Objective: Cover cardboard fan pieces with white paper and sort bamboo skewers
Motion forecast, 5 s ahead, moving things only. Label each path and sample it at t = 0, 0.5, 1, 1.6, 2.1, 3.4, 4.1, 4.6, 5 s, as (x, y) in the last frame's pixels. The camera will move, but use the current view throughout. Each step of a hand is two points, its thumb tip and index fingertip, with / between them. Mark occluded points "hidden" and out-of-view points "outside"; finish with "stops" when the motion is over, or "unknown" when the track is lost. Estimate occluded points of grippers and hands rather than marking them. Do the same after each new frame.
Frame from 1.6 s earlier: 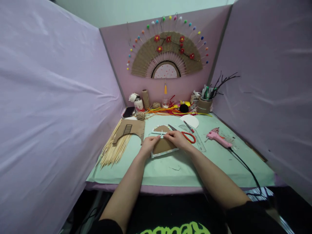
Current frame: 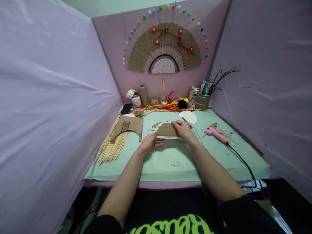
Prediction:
paper-covered cardboard semicircle: (167, 131) (164, 138) (161, 135) (162, 139) (161, 138) (159, 131) (164, 136) (160, 133) (163, 128)
left hand: (157, 129)/(162, 133) (158, 132)/(160, 135) (156, 130)/(158, 132) (158, 131)/(159, 135) (157, 131)/(158, 134) (153, 129)/(155, 128) (159, 133)/(161, 134) (159, 133)/(161, 132) (160, 134)/(159, 130)
right hand: (171, 121)/(171, 127) (167, 124)/(166, 131) (166, 125)/(170, 133) (164, 128)/(166, 134) (166, 125)/(168, 133) (168, 125)/(168, 128) (166, 126)/(167, 131) (162, 133)/(162, 132) (168, 126)/(168, 125)

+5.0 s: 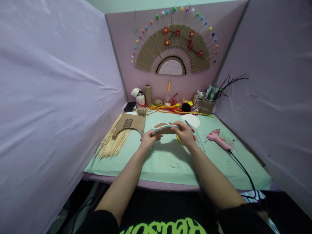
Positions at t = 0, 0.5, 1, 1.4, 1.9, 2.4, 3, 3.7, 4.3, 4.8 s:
paper-covered cardboard semicircle: (166, 129) (167, 126) (161, 137) (137, 126) (133, 129) (134, 129) (136, 129) (136, 131) stops
paper-covered cardboard semicircle: (161, 125) (161, 125) (161, 125) (161, 125) (161, 125) (161, 125) (159, 126) (154, 113) stops
red and yellow scissors: (181, 138) (181, 138) (181, 138) (181, 138) (181, 138) (181, 138) (181, 138) (181, 138) (181, 133) (192, 119)
thin paper scraps: (154, 145) (154, 145) (154, 145) (154, 145) (143, 139) (171, 151) (179, 150) stops
left hand: (163, 134)/(161, 130) (158, 137)/(163, 128) (155, 128)/(155, 129) (129, 125)/(132, 121) (126, 126)/(128, 121) (128, 125)/(129, 124) (129, 126)/(130, 122) (130, 126)/(132, 122) (132, 126)/(133, 123) (132, 127)/(133, 124)
right hand: (171, 127)/(171, 126) (172, 123)/(171, 127) (166, 131)/(164, 132) (163, 135)/(163, 131) (149, 146)/(147, 137) (178, 155)/(175, 153) (163, 124)/(163, 122) (162, 108)/(164, 106) (184, 140)/(184, 134) (193, 120)/(194, 116)

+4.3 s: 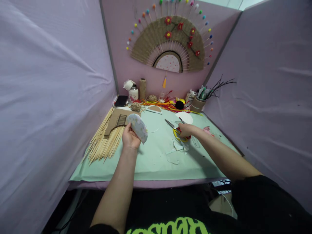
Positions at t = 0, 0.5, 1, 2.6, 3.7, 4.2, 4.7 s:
paper-covered cardboard semicircle: (154, 109) (154, 109) hidden (177, 149) (188, 125) (180, 140) (185, 124)
red and yellow scissors: (177, 131) (187, 117) stops
left hand: (131, 123)/(132, 119) (131, 124)/(132, 121) (133, 125)/(135, 121) (128, 123)/(130, 121) (130, 124)/(132, 122) (131, 125)/(133, 120) (136, 125)/(138, 123)
right hand: (181, 137)/(180, 131) (188, 117)/(188, 114) unknown

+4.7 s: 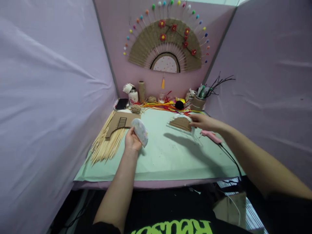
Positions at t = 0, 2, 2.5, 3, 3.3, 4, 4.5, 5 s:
paper-covered cardboard semicircle: (140, 131) (159, 140) stops
paper-covered cardboard semicircle: (182, 124) (157, 115) stops
brown cardboard offcut with printed label: (120, 122) (120, 122) (126, 120) (112, 93) (105, 98) (106, 103) (108, 103) (104, 103)
left hand: (134, 127)/(136, 125) (119, 130)/(114, 124) (111, 126)/(109, 124) (93, 91)/(93, 91) (92, 91)/(94, 92) (97, 101)/(97, 100) stops
right hand: (188, 124)/(189, 124) (159, 140)/(159, 130) (160, 139)/(160, 130) (161, 139)/(160, 132) stops

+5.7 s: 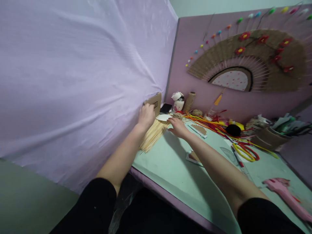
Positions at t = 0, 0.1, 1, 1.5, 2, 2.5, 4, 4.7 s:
brown cardboard offcut with printed label: (154, 104) (152, 104) (152, 104) (152, 104) (152, 104) (152, 104) (171, 115) (172, 115)
white round disc: (164, 118) (163, 117) (185, 117) (188, 120) stops
bunch of bamboo skewers: (152, 136) (152, 136) (152, 136) (148, 132) (148, 132) (145, 131) (150, 127) (150, 125)
left hand: (153, 111)/(155, 108) (152, 122)/(152, 119) (153, 143)/(156, 137) (156, 144)/(159, 139) (156, 144)/(157, 140) (152, 140)/(154, 136) (149, 125)/(150, 125) (149, 126)/(149, 126)
right hand: (169, 128)/(166, 121) (169, 124)/(166, 120) (186, 125)/(186, 124) (158, 124)/(153, 124) (154, 127)/(151, 126) (151, 123)/(150, 123) (173, 125)/(172, 125) (184, 115)/(187, 119)

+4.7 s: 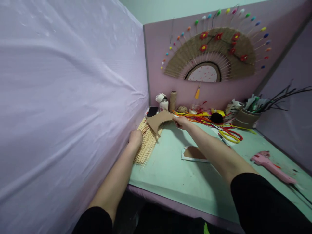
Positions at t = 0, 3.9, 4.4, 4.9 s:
brown cardboard offcut with printed label: (159, 120) (141, 101) (141, 104) (142, 107)
bunch of bamboo skewers: (140, 135) (132, 136) (139, 135) (169, 148)
left hand: (140, 135)/(139, 135) (138, 133)/(139, 135) (146, 130)/(145, 132) (182, 135)/(179, 138)
right hand: (171, 116)/(174, 120) (135, 116)/(136, 108) unknown

